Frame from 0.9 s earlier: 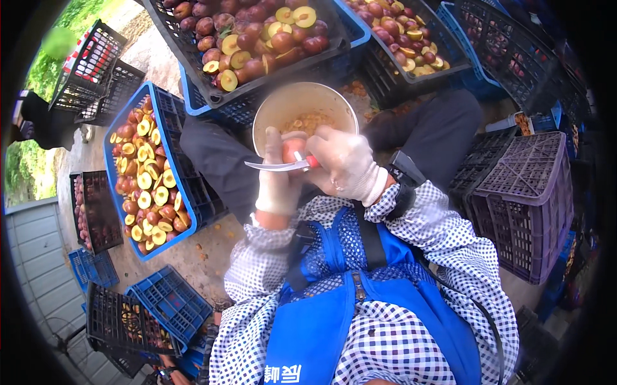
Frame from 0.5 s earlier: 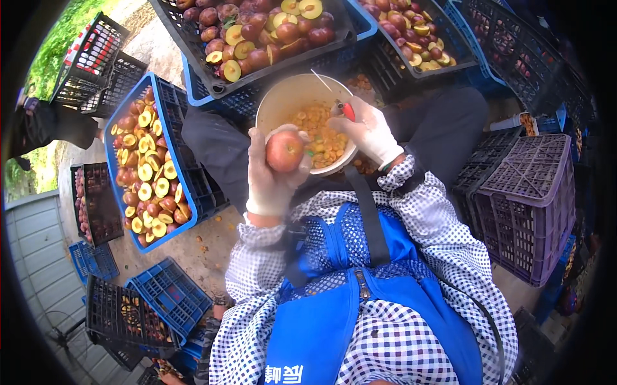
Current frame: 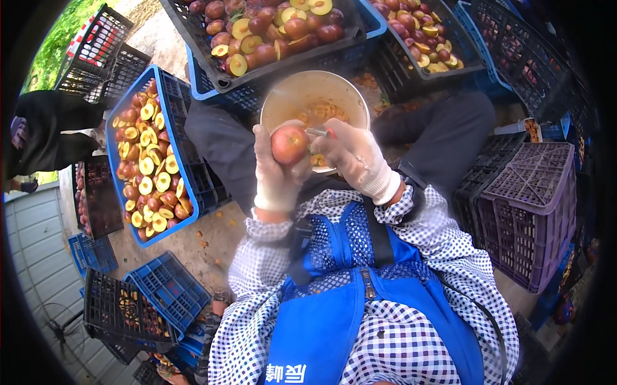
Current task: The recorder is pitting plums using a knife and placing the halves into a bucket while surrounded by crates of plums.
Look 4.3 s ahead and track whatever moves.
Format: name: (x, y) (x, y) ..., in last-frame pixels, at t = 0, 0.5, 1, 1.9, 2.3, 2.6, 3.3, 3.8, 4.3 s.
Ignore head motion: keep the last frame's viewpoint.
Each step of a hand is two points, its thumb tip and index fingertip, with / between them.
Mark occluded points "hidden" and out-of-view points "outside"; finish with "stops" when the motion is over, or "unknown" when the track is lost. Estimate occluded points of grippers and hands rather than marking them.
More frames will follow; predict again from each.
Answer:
curved knife with red handle: (319, 133) (309, 143) (310, 145) (312, 152) (283, 133) (284, 128) (291, 121) (364, 105) (317, 68)
red plum: (289, 144) (296, 151) (284, 150) (289, 140) (300, 141) (298, 136) (301, 130) (254, 131) (303, 114)
left hand: (253, 125)/(300, 126) (274, 127)/(306, 133) (273, 132)/(290, 127) (294, 144)/(291, 114) (314, 148)/(301, 126) (318, 145)/(304, 119) (316, 149)/(307, 118) (270, 143)/(267, 105) (305, 112)/(285, 83)
right hand: (316, 147)/(324, 150) (305, 160)/(320, 153) (317, 147)/(321, 169) (309, 166)/(323, 163) (316, 164)/(313, 159) (314, 162)/(304, 149) (316, 159)/(313, 159) (360, 129)/(357, 132) (296, 89)/(298, 91)

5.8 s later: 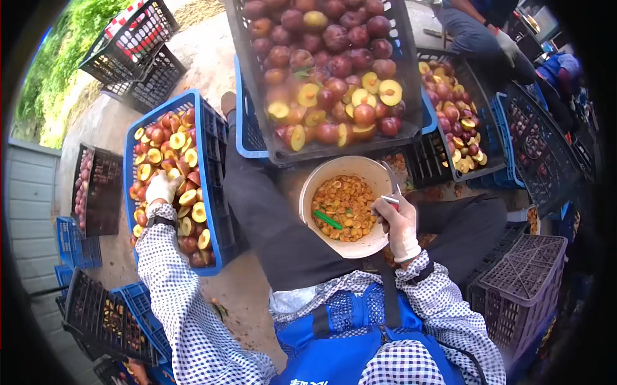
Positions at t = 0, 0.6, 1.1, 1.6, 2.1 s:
curved knife with red handle: (394, 191) (408, 205) (408, 205) (400, 204) (400, 204)
left hand: (181, 176)/(167, 172) (312, 112)/(308, 100) (327, 109)/(317, 83) (378, 42)/(377, 21) (343, 137)/(330, 110)
right hand: (390, 200)/(385, 204) (396, 205)/(387, 212) (398, 205)/(387, 212) (395, 202)/(381, 211) (390, 212)/(381, 210)

